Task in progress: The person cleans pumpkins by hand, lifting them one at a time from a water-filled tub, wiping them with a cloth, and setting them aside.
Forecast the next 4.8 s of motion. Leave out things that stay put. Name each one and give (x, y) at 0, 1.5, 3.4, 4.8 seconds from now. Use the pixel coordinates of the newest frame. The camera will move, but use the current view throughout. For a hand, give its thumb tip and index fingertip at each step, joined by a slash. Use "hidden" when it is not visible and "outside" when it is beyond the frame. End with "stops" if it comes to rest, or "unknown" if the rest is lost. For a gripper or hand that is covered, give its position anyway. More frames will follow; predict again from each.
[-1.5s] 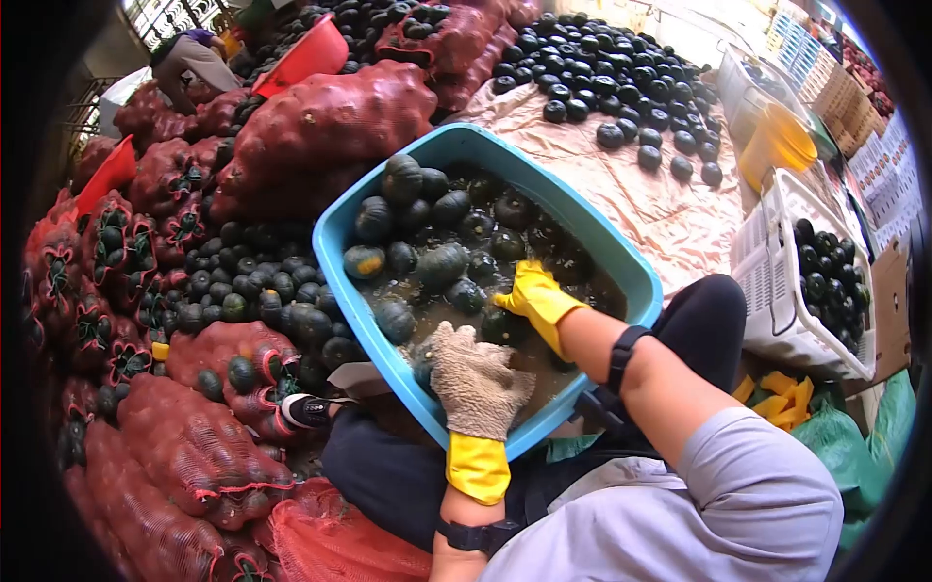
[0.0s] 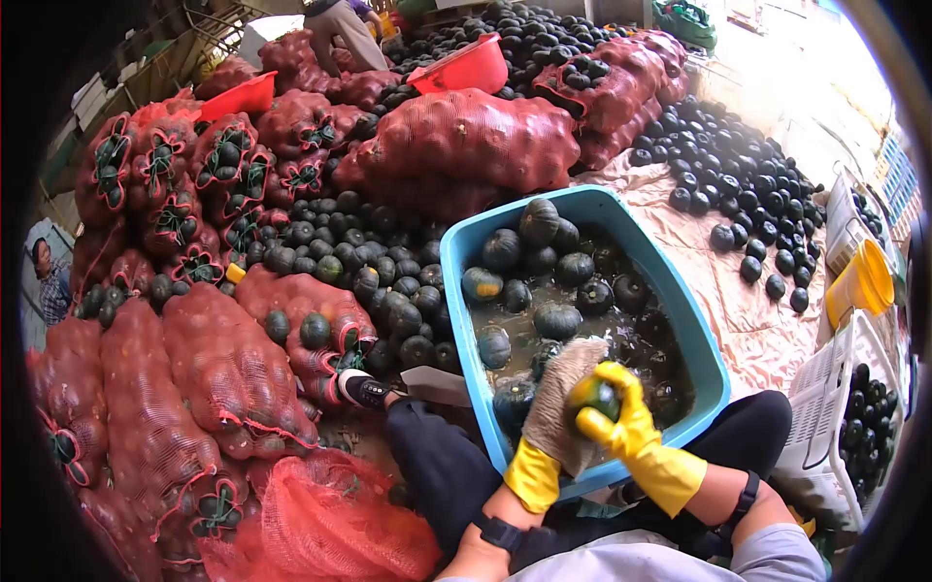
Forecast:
beige cloth: (558, 400) (543, 403) (549, 423) (546, 425)
green pumpkin with yellow patch: (593, 403) (587, 409) (584, 379) hidden
left hand: (594, 379)/(592, 347) (581, 386)/(580, 369) (580, 382)/(568, 359) (554, 388)/(552, 378)
right hand: (581, 414)/(602, 366) (591, 426)/(584, 372) (587, 378)/(611, 348) (576, 371)/(585, 328)

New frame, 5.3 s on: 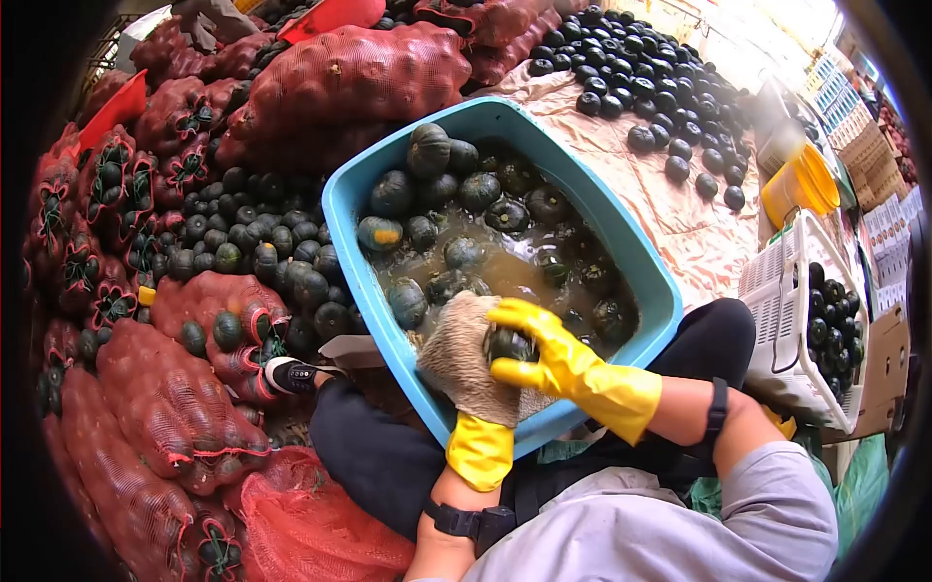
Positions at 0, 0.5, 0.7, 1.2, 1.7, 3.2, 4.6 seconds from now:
beige cloth: (463, 361) (508, 373) (501, 368) (469, 360) (469, 368) (492, 365) (496, 368)
dark green pumpkin: (510, 346) (533, 310) (530, 304) (519, 365) (509, 349) (525, 320) (523, 319)
left hand: (515, 316)/(507, 312) (569, 358)/(538, 308) (535, 339)/(511, 293) (527, 344)/(514, 317) (535, 345)/(518, 315) (518, 333)/(512, 292) (512, 304)/(526, 295)
right hand: (502, 368)/(495, 308) (519, 326)/(538, 280) (511, 341)/(527, 286) (510, 369)/(500, 329) (518, 351)/(510, 308) (527, 326)/(544, 288) (516, 338)/(528, 288)

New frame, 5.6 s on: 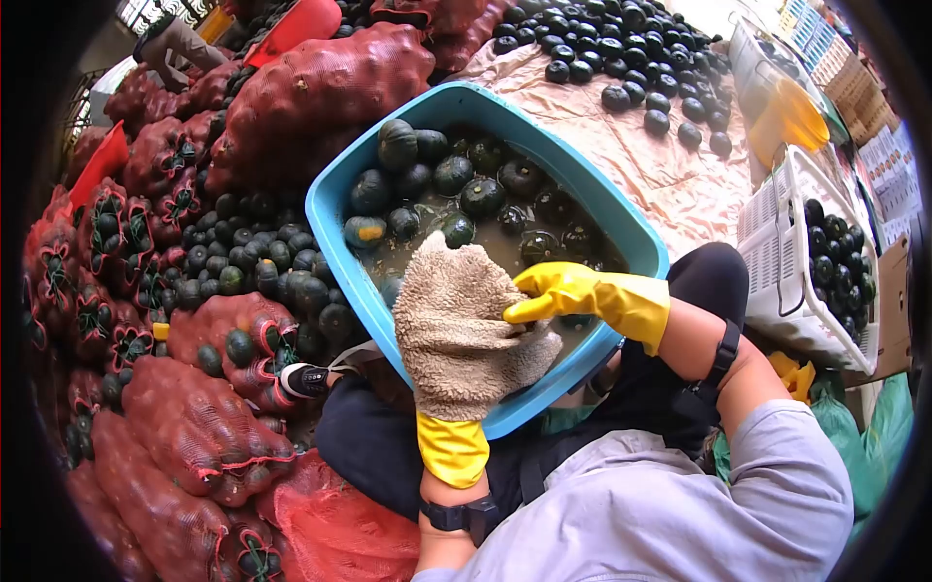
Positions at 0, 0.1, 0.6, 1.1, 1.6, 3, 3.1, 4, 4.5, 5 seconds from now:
beige cloth: (463, 327) (471, 325) (485, 298) (504, 312) (466, 325) (484, 362) (471, 351) (466, 352) (450, 351) (456, 349)
dark green pumpkin: hidden hidden hidden hidden hidden (492, 313) (495, 310) (486, 295) (488, 318) (480, 304)
left hand: (487, 316)/(479, 294) (487, 318)/(479, 292) (513, 287)/(507, 263) (527, 309)/(520, 299) (511, 311)/(507, 313) (518, 300)/(495, 257) (524, 309)/(492, 262) (485, 304)/(469, 289) (481, 304)/(475, 295) (473, 293)/(472, 292)
right hand: (511, 312)/(498, 295) (508, 284)/(500, 274) (503, 233)/(515, 204) (478, 405)/(470, 387) (596, 296)/(590, 268) (482, 312)/(476, 270) (484, 318)/(470, 283) (488, 313)/(485, 262) (491, 338)/(474, 279) (480, 314)/(481, 260)

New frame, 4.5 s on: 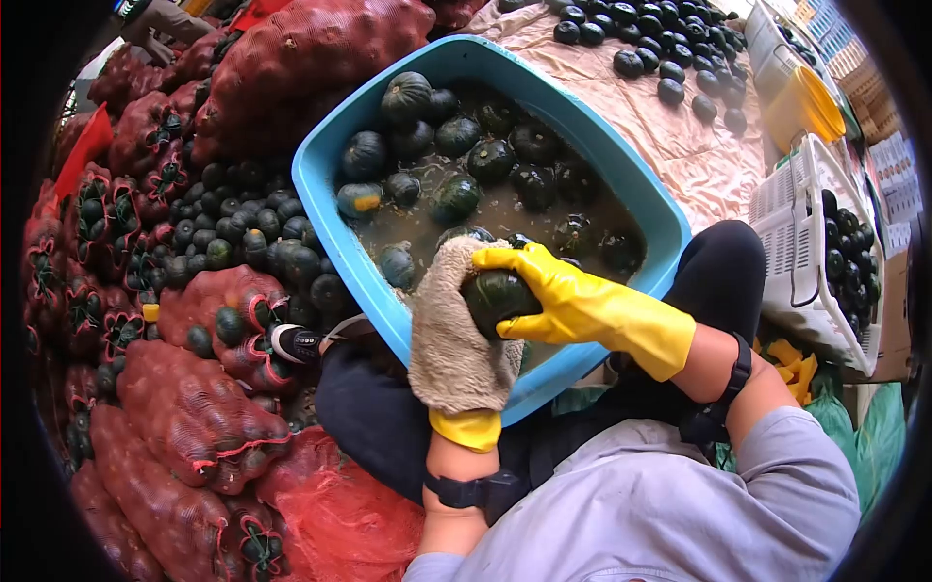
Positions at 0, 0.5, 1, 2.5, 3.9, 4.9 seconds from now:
beige cloth: (457, 338) (464, 336) (472, 332) (527, 340) (478, 346) (480, 337)
dark green pumpkin: (501, 300) (491, 283) (516, 292) hidden hidden hidden
dark green pumpkin: (574, 236) (574, 236) (574, 236) (525, 319) (491, 286) hidden
dark green pumpkin: (622, 249) (622, 249) (622, 249) (622, 249) (622, 249) (551, 261)
left hand: (494, 285)/(486, 273) (485, 271)/(482, 269) (488, 263)/(491, 271) (585, 273)/(568, 239) (468, 274)/(485, 262) (476, 273)/(489, 256)
right hand: (502, 322)/(484, 254) (491, 294)/(492, 231) (524, 257)/(496, 257) (492, 302)/(490, 282) (497, 323)/(485, 260) (604, 284)/(586, 244)

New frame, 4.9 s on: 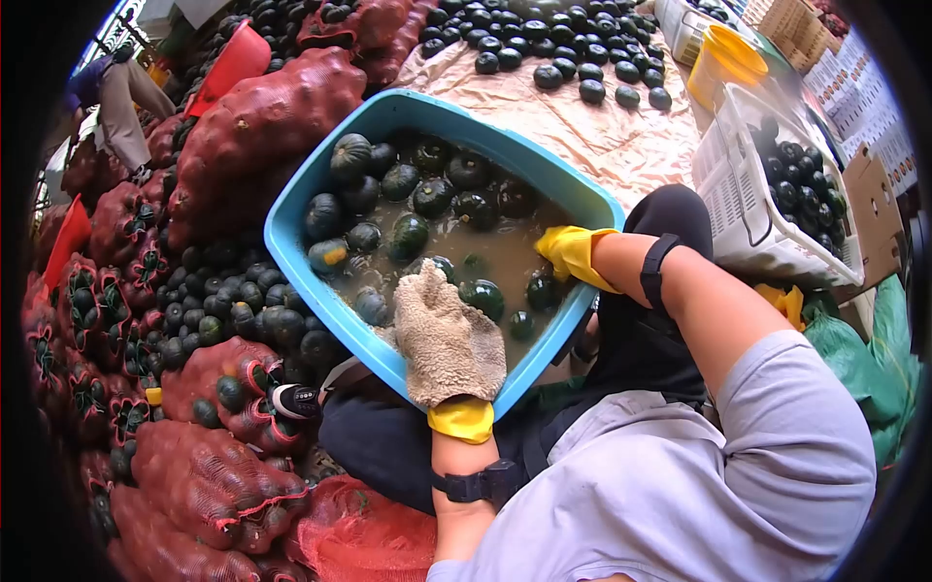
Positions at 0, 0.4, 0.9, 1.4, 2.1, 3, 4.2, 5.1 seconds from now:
beige cloth: (446, 342) (455, 343) (467, 349) (467, 345) (436, 361) (445, 338) (444, 345) (438, 354)
dark green pumpkin: (499, 269) (466, 280) (456, 314) (458, 290) (446, 310) hidden hidden hidden
dark green pumpkin: hidden hidden hidden (529, 249) (529, 249) (529, 249) (463, 305) (452, 293)
left hand: (429, 286)/(437, 270) (483, 287)/(458, 267) (467, 273)/(463, 255) (487, 292)/(449, 269) (424, 293)/(435, 287) (418, 285)/(432, 267) (489, 293)/(448, 247) (487, 309)/(440, 287)
right hand: (562, 281)/(538, 250) (450, 297)/(443, 259) (451, 290)/(441, 265) (452, 280)/(449, 240) (445, 322)/(431, 274) (525, 267)/(509, 234) (459, 307)/(434, 273) (461, 304)/(451, 263)

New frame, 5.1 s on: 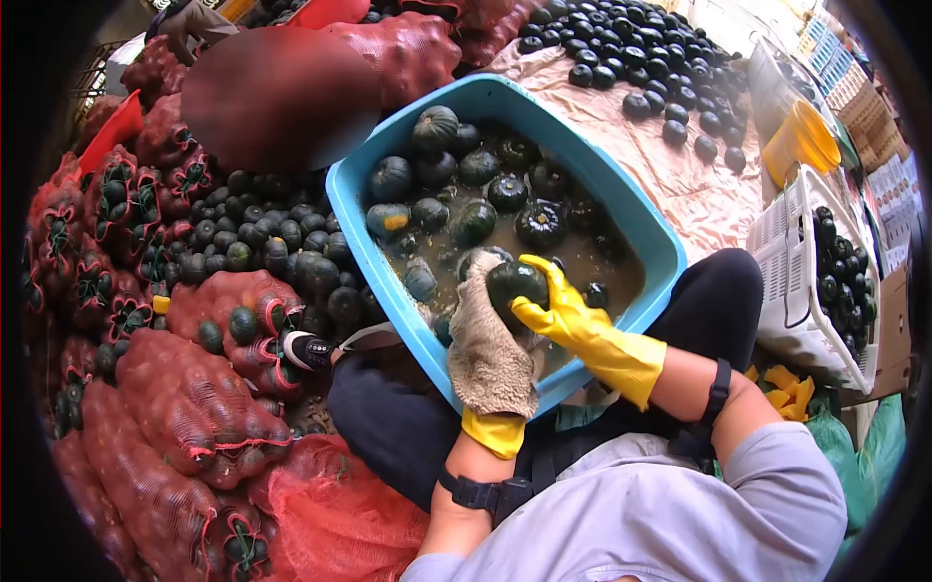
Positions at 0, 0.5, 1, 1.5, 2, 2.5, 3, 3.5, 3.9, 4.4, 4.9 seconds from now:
beige cloth: (488, 349) (502, 346) (483, 344) (486, 340) (493, 326) (496, 349) (484, 355) (489, 349) (492, 340) (490, 335) (488, 326)
small dark green pumpkin: (593, 295) (593, 295) (593, 295) (593, 295) (523, 323) (518, 319) (513, 314) (502, 294) (525, 310) hidden hidden
left hand: (548, 318)/(510, 284) (563, 303)/(522, 271) (450, 273)/(471, 266) (467, 266)/(484, 261) (515, 305)/(529, 282) (521, 291)/(522, 268) (538, 314)/(511, 276) (537, 302)/(512, 274) (499, 277)/(515, 275) (466, 269)/(489, 266) (474, 279)/(488, 262)
right hand: (519, 305)/(517, 262) (518, 318)/(519, 260) (758, 190)/(742, 173) (554, 314)/(552, 287) (502, 323)/(509, 275) (508, 306)/(498, 283) (509, 329)/(499, 282) (509, 296)/(511, 269) (524, 302)/(515, 286) (741, 199)/(724, 172) (588, 296)/(575, 260)

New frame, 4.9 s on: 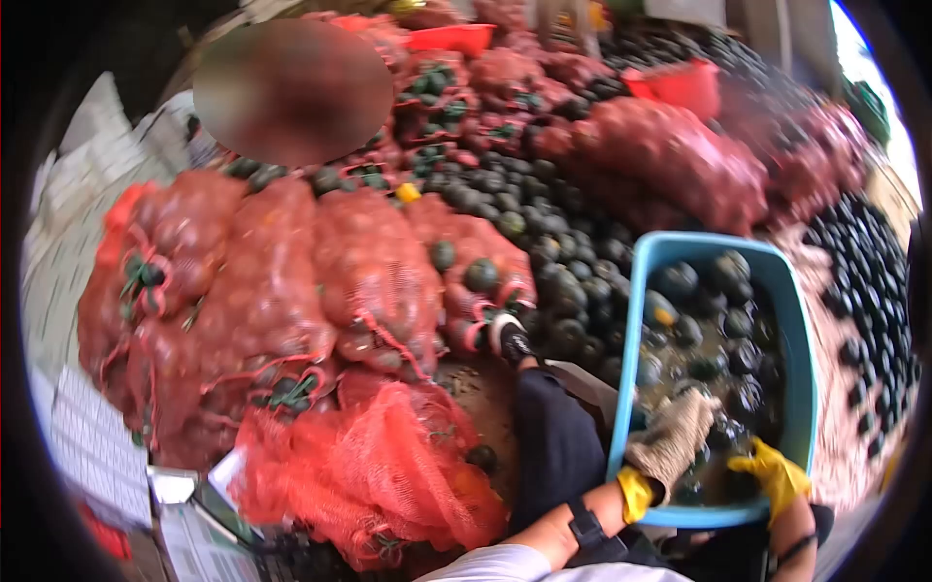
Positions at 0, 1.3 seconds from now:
left hand: (695, 402)/(708, 397) (715, 440)/(720, 407)
right hand: (733, 472)/(743, 441) (723, 431)/(741, 398)

